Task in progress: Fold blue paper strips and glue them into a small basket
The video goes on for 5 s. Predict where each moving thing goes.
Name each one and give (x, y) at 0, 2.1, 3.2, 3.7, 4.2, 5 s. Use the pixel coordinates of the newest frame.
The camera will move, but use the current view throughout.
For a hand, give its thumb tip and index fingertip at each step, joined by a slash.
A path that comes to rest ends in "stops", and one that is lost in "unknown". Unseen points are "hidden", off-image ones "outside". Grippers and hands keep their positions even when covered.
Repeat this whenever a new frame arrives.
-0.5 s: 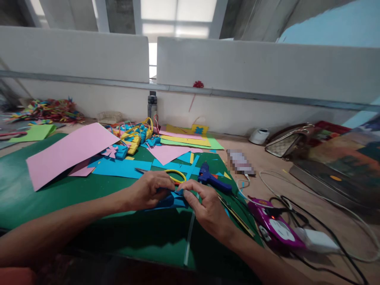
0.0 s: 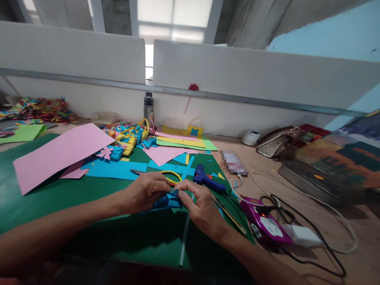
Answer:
folded blue paper basket: (167, 201) (155, 180) (155, 182) stops
blue hot glue gun: (207, 179) (197, 193) (194, 193) stops
left hand: (168, 190)/(172, 197) (154, 170)/(159, 173) stops
right hand: (178, 189)/(175, 194) (190, 197)/(188, 177) stops

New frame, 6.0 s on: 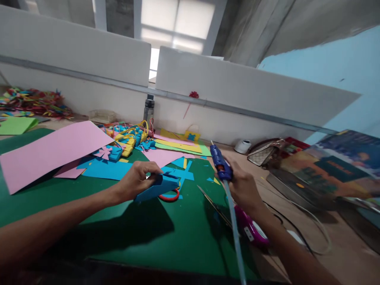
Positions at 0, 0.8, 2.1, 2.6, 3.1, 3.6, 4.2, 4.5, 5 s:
folded blue paper basket: (157, 188) (160, 195) (163, 201) (166, 200) (165, 201) (165, 203) (166, 207) (169, 205) (172, 203)
blue hot glue gun: (196, 190) (197, 177) (205, 181) stops
left hand: (158, 175)/(163, 180) (160, 181)/(170, 186) (167, 188)/(170, 194) (165, 190)/(168, 195) (164, 190)/(169, 196) (167, 190)/(172, 194) (167, 193)/(169, 199) (172, 192)/(171, 199) (175, 189)/(175, 196)

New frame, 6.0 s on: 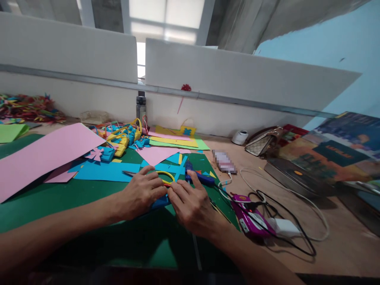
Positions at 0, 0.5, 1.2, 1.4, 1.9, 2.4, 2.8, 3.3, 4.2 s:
folded blue paper basket: (160, 202) (161, 202) (159, 200) (159, 200) (156, 198) (158, 199) (162, 194) (162, 200) (159, 204)
left hand: (163, 188)/(164, 194) (162, 189)/(164, 194) (162, 189)/(165, 191) (163, 188)/(165, 192) (160, 183)/(165, 188) (162, 184)/(167, 186) (159, 187)/(165, 187) (165, 192)/(162, 195) (165, 194)/(160, 197)
right hand: (174, 195)/(168, 194) (174, 194)/(169, 199) (174, 189)/(172, 196) (175, 190)/(172, 199) (177, 189)/(167, 190) (179, 183)/(178, 190) (178, 188)/(169, 187) (174, 194)/(168, 192) (175, 195)/(167, 189)

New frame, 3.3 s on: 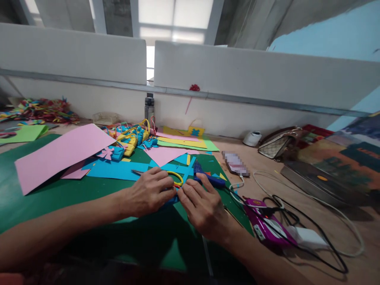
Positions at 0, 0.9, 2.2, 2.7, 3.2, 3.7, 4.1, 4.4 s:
folded blue paper basket: (172, 200) (169, 204) (160, 209) (160, 193) (164, 195) (165, 179) (178, 176) (186, 168)
left hand: (174, 193)/(171, 195) (175, 194)/(169, 197) (174, 192)/(166, 200) (171, 176)/(171, 181) (168, 179)/(173, 181) (165, 167)/(163, 155) (165, 174)/(167, 165) (173, 179)/(172, 170)
right hand: (184, 195)/(177, 192) (185, 195)/(177, 189) (182, 195)/(175, 193) (197, 181)/(193, 191) (191, 185)/(189, 178) (169, 216)/(169, 204) (186, 186)/(181, 185) (195, 172)/(193, 173)

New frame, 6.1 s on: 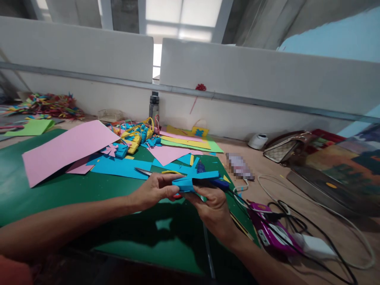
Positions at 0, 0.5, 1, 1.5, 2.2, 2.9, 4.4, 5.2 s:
folded blue paper basket: (195, 182) (196, 184) (195, 185) (194, 185) (195, 181) (200, 179) (195, 182) (184, 172)
left hand: (181, 192)/(187, 176) (182, 190)/(189, 176) (182, 187)/(187, 177) (180, 187)/(187, 178) (183, 189)/(188, 183) (182, 194)/(189, 187) (173, 192)/(176, 194) (165, 173)/(164, 178)
right hand: (184, 192)/(175, 191) (181, 192)/(182, 202) (180, 193)/(179, 200) (180, 193)/(178, 197) (179, 191)/(182, 199) (184, 191)/(188, 205) (188, 194)/(182, 195) (200, 181)/(201, 183)

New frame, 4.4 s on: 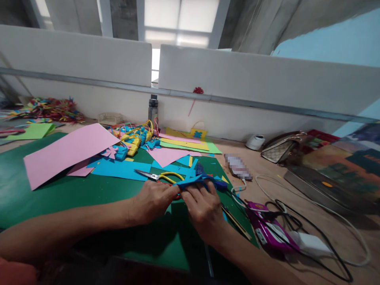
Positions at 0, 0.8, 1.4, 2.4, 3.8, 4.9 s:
folded blue paper basket: (193, 182) (183, 172) (180, 177) (176, 188) (176, 181) (175, 180)
left hand: (172, 192)/(175, 194) (164, 174)/(163, 179) (163, 176)/(165, 181) (164, 197)/(166, 202) (183, 189)/(178, 183) (182, 189)/(181, 194)
right hand: (186, 193)/(181, 195) (198, 181)/(199, 183) (195, 186)/(194, 192) (186, 193)/(186, 198) (185, 189)/(185, 180) (180, 195)/(180, 184)

